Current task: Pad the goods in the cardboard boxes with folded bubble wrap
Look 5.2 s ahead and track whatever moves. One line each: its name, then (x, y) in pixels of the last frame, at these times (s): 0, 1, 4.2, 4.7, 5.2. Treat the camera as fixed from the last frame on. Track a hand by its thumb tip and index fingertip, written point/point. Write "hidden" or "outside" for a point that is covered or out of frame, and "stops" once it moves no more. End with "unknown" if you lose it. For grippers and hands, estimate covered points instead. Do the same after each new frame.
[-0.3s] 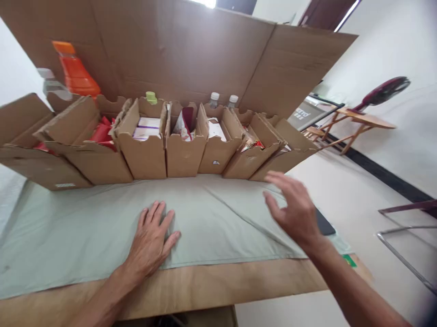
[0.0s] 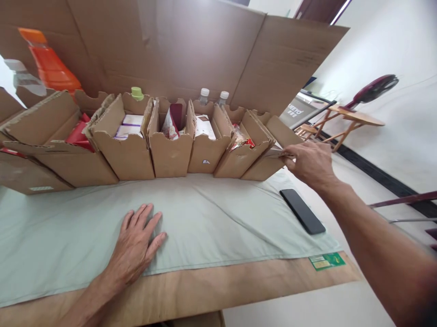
cardboard box with white carton: (274, 147) hidden (224, 168) stops
bubble wrap strip: hidden hidden outside hidden (80, 312)
left hand: (160, 231)/(161, 216) (179, 241)/(180, 217) outside unknown

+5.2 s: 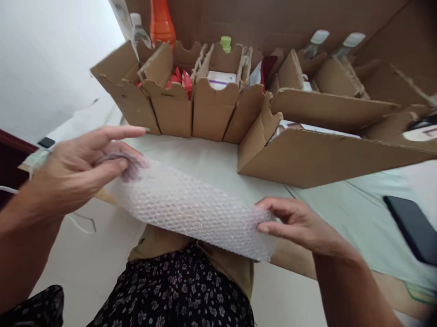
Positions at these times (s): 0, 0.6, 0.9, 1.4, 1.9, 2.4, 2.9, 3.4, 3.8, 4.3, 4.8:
bubble wrap strip: (195, 209) (231, 198) (226, 199) (227, 199) (232, 203) (223, 210) (214, 209) (211, 181) stops
left hand: (145, 161)/(153, 137) (213, 199)/(217, 186) (201, 203)/(207, 186) (174, 185)/(174, 171) (175, 184)/(174, 184) (202, 146)/(211, 135) (205, 224)/(218, 212) (193, 201)/(199, 183) (192, 201)/(199, 190) (194, 213)/(201, 207) (198, 205)/(200, 195)
right hand: (255, 226)/(253, 222) (253, 206)/(248, 192) (250, 217)/(247, 199) (291, 215)/(294, 205) (284, 216)/(288, 216) (239, 261)/(242, 234) (226, 268)/(215, 252) (226, 216)/(235, 195) (225, 227)/(214, 213) (221, 214)/(212, 207) (219, 215)/(212, 206)

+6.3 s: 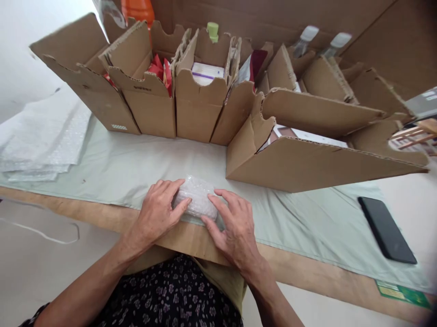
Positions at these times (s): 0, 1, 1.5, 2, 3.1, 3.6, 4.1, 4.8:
bubble wrap strip: (197, 199) (217, 244) (239, 253) outside (270, 115) (269, 131) (267, 137) (267, 141)
left hand: (186, 195)/(186, 183) (206, 252)/(217, 241) (224, 262)/(234, 252) (223, 196)/(225, 191) (216, 199)/(222, 196) stops
right hand: (204, 211)/(205, 195) (219, 288)/(224, 212) (259, 254)/(257, 250) outside (266, 118)/(262, 121) (269, 124)/(279, 138) (265, 136)/(267, 145) (272, 139)/(260, 145)

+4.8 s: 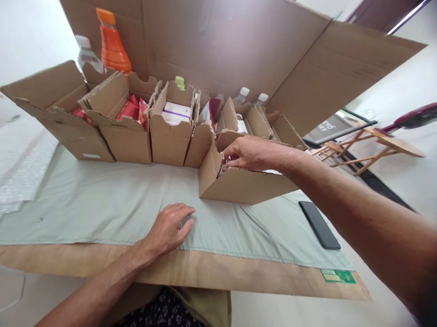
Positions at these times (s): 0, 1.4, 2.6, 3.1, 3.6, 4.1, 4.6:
cardboard box with white carton: (249, 178) (266, 206) (233, 211) (329, 237) (344, 192) (331, 181) (316, 159)
bubble wrap strip: (224, 166) (201, 202) (193, 232) (271, 249) hidden hidden hidden
left hand: (189, 218)/(195, 215) (206, 236)/(205, 206) (170, 236)/(162, 211) (242, 243)/(243, 214) (287, 224)/(277, 192) (247, 237)/(251, 219) (252, 240)/(254, 220)
right hand: (227, 165)/(220, 169) (257, 231)/(257, 225) (268, 204)/(249, 185) unknown

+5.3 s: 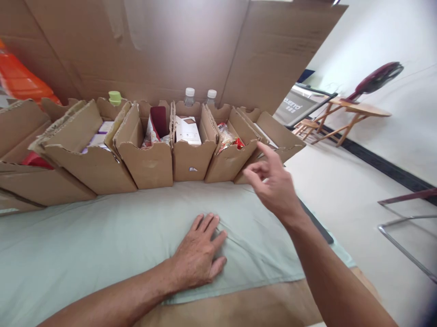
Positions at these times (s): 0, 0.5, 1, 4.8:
cardboard box with red and clear snack bag: (230, 145) (270, 230) (305, 305) (160, 176)
left hand: (226, 261)/(226, 234) (185, 214)/(179, 185) (194, 295)/(207, 231) outside
right hand: (248, 170)/(255, 145) (299, 312)/(291, 289) outside/(315, 314) outside

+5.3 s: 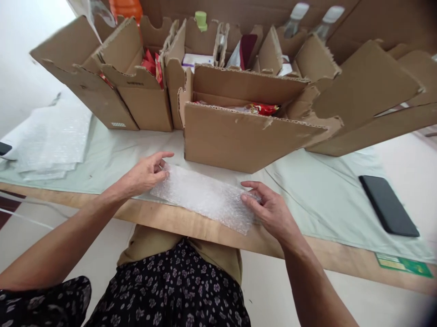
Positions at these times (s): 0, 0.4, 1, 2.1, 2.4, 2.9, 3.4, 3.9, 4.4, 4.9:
bubble wrap strip: (203, 197) (164, 198) (158, 190) (158, 179) (158, 179) (157, 180) (156, 182) (160, 186) stops
left hand: (167, 172)/(174, 158) (155, 146)/(166, 133) (161, 244)/(164, 214) (149, 205)/(150, 190) (150, 216)/(153, 204) (147, 199)/(153, 190) (151, 207)/(153, 198) (148, 195)/(153, 188) (148, 192)/(153, 180) (139, 200)/(143, 190)
right hand: (242, 193)/(240, 186) (183, 233)/(176, 217) (176, 226)/(172, 218) (175, 216)/(167, 207) (177, 208)/(168, 207) (179, 207)/(169, 201) (173, 202)/(165, 200) (174, 203)/(167, 194) (172, 198)/(166, 183) (172, 187)/(165, 181)

